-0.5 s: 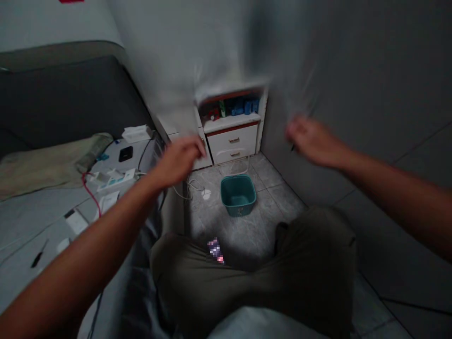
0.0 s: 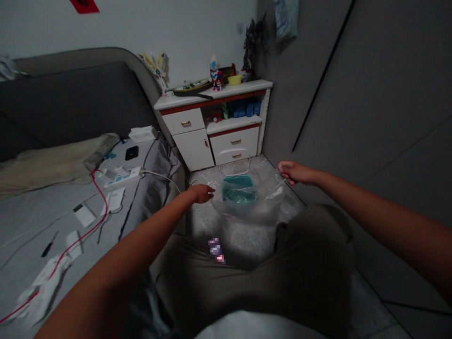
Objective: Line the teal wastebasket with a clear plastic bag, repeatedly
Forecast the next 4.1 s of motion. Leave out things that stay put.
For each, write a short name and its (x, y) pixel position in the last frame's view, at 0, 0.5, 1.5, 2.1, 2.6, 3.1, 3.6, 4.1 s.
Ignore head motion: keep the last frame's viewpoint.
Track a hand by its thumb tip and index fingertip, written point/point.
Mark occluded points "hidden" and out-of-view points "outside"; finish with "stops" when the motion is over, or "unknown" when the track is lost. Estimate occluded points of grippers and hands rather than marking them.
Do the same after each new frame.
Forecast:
clear plastic bag: (247, 195) (242, 186) (232, 182) (235, 193) (239, 190) stops
left hand: (214, 197)/(215, 191) (217, 191)/(211, 172) (213, 186)/(209, 171) (216, 194)/(218, 191) (214, 195)/(214, 190) (224, 196)/(226, 191) (223, 198)/(224, 201) (221, 207)/(224, 209)
right hand: (279, 172)/(278, 172) (274, 182)/(276, 160) unknown

